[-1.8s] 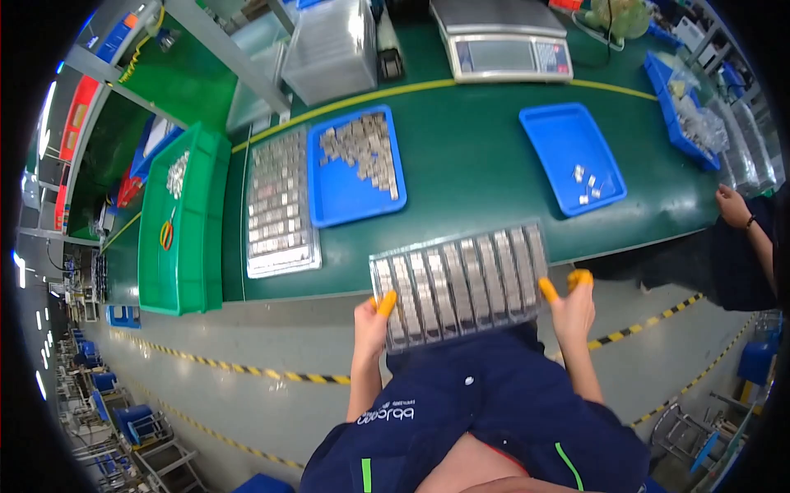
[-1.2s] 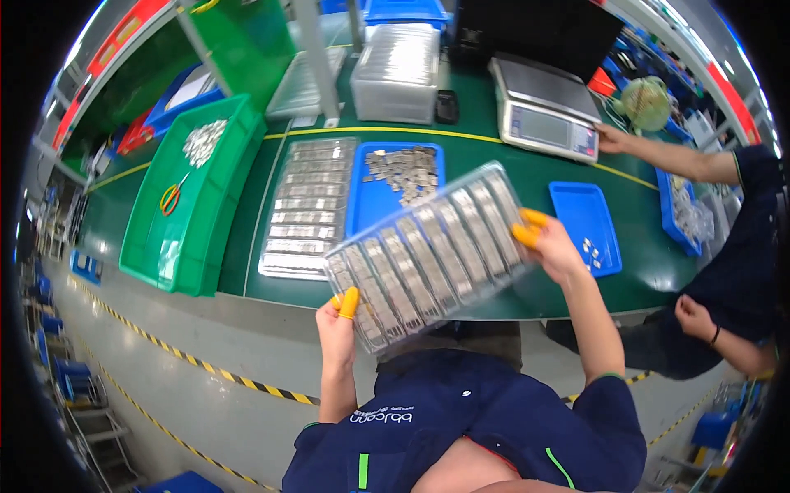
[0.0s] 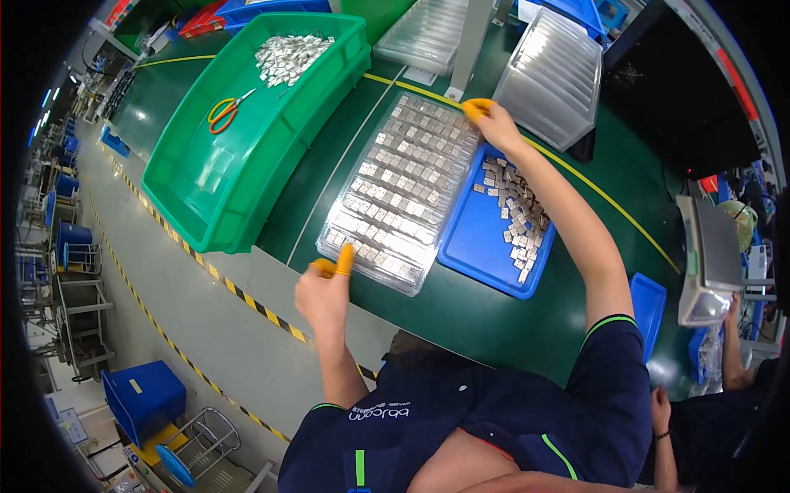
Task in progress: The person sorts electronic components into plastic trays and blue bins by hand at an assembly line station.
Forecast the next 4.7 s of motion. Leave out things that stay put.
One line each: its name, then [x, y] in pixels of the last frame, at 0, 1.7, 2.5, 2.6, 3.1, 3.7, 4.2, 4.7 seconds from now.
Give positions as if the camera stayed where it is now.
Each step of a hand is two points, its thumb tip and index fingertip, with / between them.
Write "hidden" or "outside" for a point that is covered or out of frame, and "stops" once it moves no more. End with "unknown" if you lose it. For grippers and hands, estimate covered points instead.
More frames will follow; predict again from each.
clear plastic tray of metal components: [401, 187] [357, 263] [347, 339] [347, 339] [463, 228] [530, 72] [530, 58] [543, 55]
clear plastic tray of metal components: [399, 195] [356, 267] [347, 342] [347, 342] [463, 237] [529, 76] [529, 63] [541, 59]
left hand: [347, 262]/[337, 275] [318, 320]/[320, 299] [286, 366]/[287, 348] [285, 367]/[286, 349] [350, 256]/[355, 223] [517, 91]/[500, 86] [487, 61]/[450, 46] [510, 57]/[491, 46]
right hand: [467, 108]/[469, 105] [390, 206]/[417, 173] [420, 350]/[413, 335] [423, 349]/[414, 335] [587, 233]/[568, 217] [587, 52]/[586, 57] [575, 33]/[585, 49] [578, 27]/[575, 33]

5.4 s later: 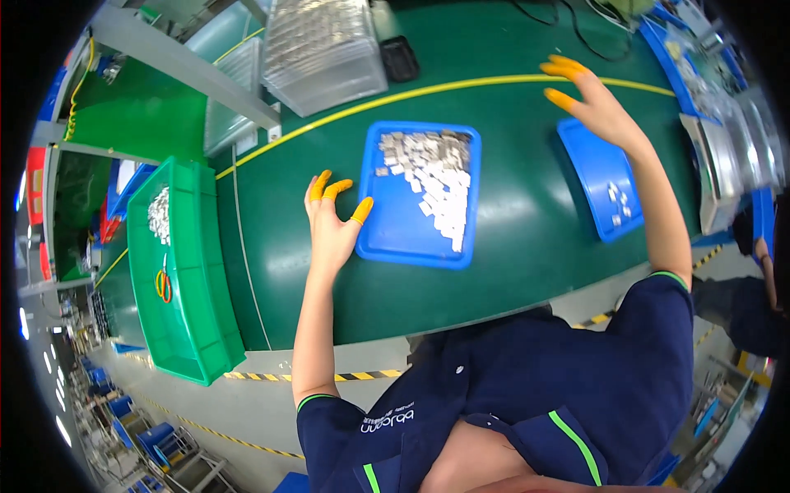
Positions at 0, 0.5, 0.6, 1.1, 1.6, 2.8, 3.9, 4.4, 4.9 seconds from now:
small blue tray with many metal parts: [418, 194] [413, 189] [419, 190] [438, 180] [437, 197] hidden hidden hidden hidden
small blue tray with a few white parts: [601, 179] [581, 170] [583, 170] [537, 155] [447, 188] [413, 201] [474, 137] stops
large blue bin of supplies: [685, 68] [685, 68] [685, 68] [685, 68] [685, 68] [685, 68] [685, 68] [675, 70] [666, 62]
left hand: [364, 205]/[343, 183] [365, 212]/[356, 197] [372, 212]/[362, 194] [384, 191]/[382, 181] [409, 197]/[395, 184] [384, 228]/[355, 204] [544, 114]/[540, 92] [654, 103]/[643, 103] [627, 74]/[617, 63]
right hand: [553, 91]/[554, 64] [611, 202]/[623, 187] [618, 191]/[634, 180] [573, 164]/[575, 147] [487, 179]/[496, 162] [631, 68]/[640, 60] [622, 195]/[618, 175] unknown

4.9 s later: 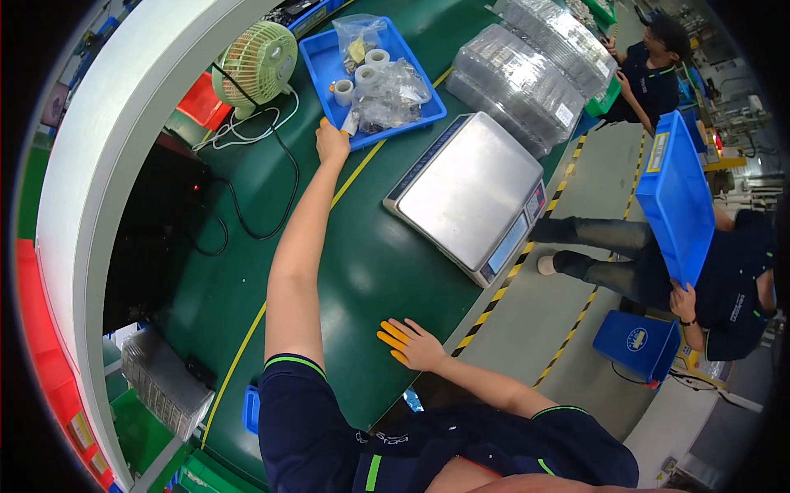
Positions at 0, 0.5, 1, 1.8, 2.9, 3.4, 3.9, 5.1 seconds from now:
small blue tray with a few white parts: [252, 409] [252, 409] [252, 409] [252, 409] [276, 404] [288, 419] [280, 444] [280, 444]
large blue bin of supplies: [372, 84] [334, 117] [305, 211] [321, 344] [328, 323] [314, 360] [300, 399] [300, 399]
small plastic bag of parts with yellow label: [359, 43] [359, 43] [359, 43] [359, 43] [359, 43] [359, 43] [275, 307] [328, 344]
left hand: [344, 130]/[328, 125] [285, 167]/[276, 149] [260, 270]/[251, 254] [351, 406]/[338, 398] [287, 426]/[285, 426] [302, 446]/[301, 443] [290, 450]/[275, 445] [327, 393]/[296, 389]

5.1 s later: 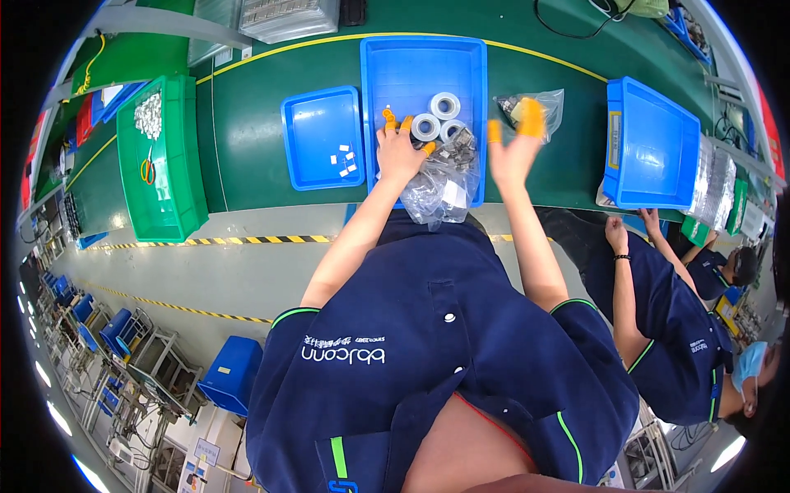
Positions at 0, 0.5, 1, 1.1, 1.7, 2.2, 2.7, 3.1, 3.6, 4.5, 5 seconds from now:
small blue tray with a few white parts: [325, 138] [325, 138] [325, 138] [325, 138] [325, 138] [325, 138] [328, 137] [327, 137] [315, 148] [417, 71] [379, 62]
pair of white film rolls: [434, 117] [434, 117] [422, 124] [419, 128] [417, 127] [417, 127] [417, 127] [417, 127] [417, 127] [407, 141] [407, 138]
small orange finger cot: [388, 113] [388, 113] [388, 113] [388, 113] [392, 122] [387, 127] [389, 114] [380, 190] [382, 184] stops
left hand: [430, 145]/[409, 117] [414, 161]/[400, 134] [420, 150]/[404, 128] [420, 156]/[400, 133] [325, 188]/[325, 178] [312, 204]/[312, 192] [303, 191]/[307, 181] [312, 171]/[314, 172] [296, 182]/[292, 175] [365, 59]/[359, 53] [324, 63]/[321, 57]
right hand: [493, 125]/[521, 106] [436, 123]/[441, 90] [432, 124]/[420, 104] [425, 127]/[412, 109] [399, 113]/[396, 111] [394, 115]/[394, 112] [395, 116]/[393, 108] [387, 182]/[383, 178] [435, 131]/[430, 123] [420, 138]/[425, 131] [408, 143]/[421, 114]

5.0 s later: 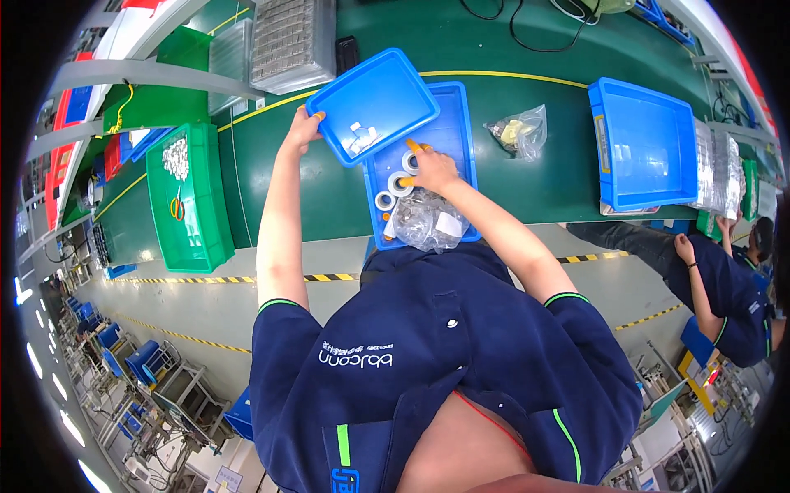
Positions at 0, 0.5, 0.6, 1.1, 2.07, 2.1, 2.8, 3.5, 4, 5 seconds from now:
small blue tray with a few white parts: [373, 106] [383, 114] [390, 113] [411, 126] stops
pair of white film rolls: [406, 174] [406, 181] [406, 184] [407, 199] [470, 144] [472, 144] [486, 148] [442, 137] [431, 141] [430, 134]
left hand: [326, 112]/[323, 107] [336, 117]/[330, 113] [342, 113]/[337, 108] [366, 117]/[353, 110] [383, 129]/[376, 116] [389, 133]/[382, 120] [427, 185]/[418, 176] [413, 171]/[409, 172] [400, 165]/[388, 170] [422, 162]/[420, 168]
right hand: [409, 178]/[418, 150] [413, 187]/[422, 170] [410, 194]/[419, 164] [405, 213]/[415, 172] [471, 153]/[495, 125] [472, 151]/[497, 124] [487, 154]/[512, 131] [445, 145]/[462, 113] [433, 148]/[442, 112] [432, 142]/[443, 107]

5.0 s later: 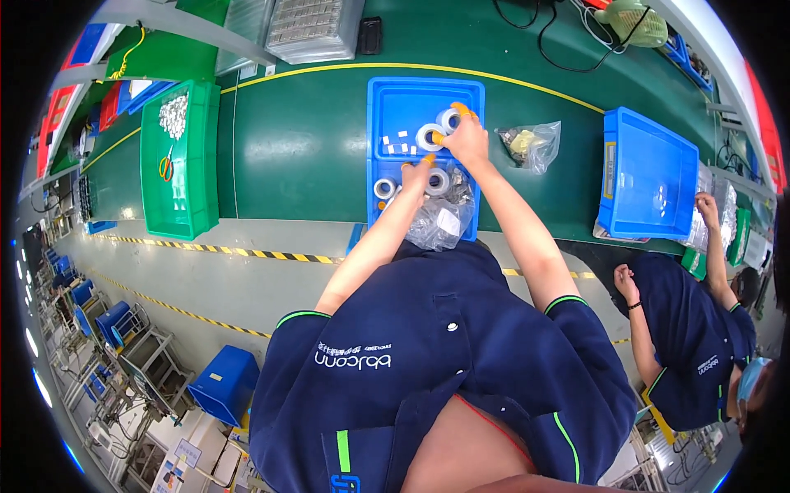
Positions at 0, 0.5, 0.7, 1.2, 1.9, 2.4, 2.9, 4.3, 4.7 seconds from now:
large plastic bag of metal parts: [439, 217] [439, 217] [439, 217] [439, 217] [434, 207] [461, 179] [431, 107] [438, 117] [438, 117]
pair of white film rolls: [441, 129] [520, 156] [517, 167] [504, 183] stops
left hand: [427, 156]/[423, 162] [404, 153]/[395, 153] [402, 149]/[392, 152] [396, 147]/[396, 146] [396, 149]/[395, 147] [396, 152]/[397, 149] [400, 149]/[400, 147] [406, 164]/[404, 164] [396, 158]/[392, 156]
right hand: [441, 138]/[459, 105] [515, 158]/[546, 146] [511, 169]/[540, 159] [500, 189]/[524, 181] [463, 217]/[464, 211] [498, 176]/[496, 166] [449, 107]/[451, 101] [450, 176]/[457, 165] [454, 159]/[447, 161]

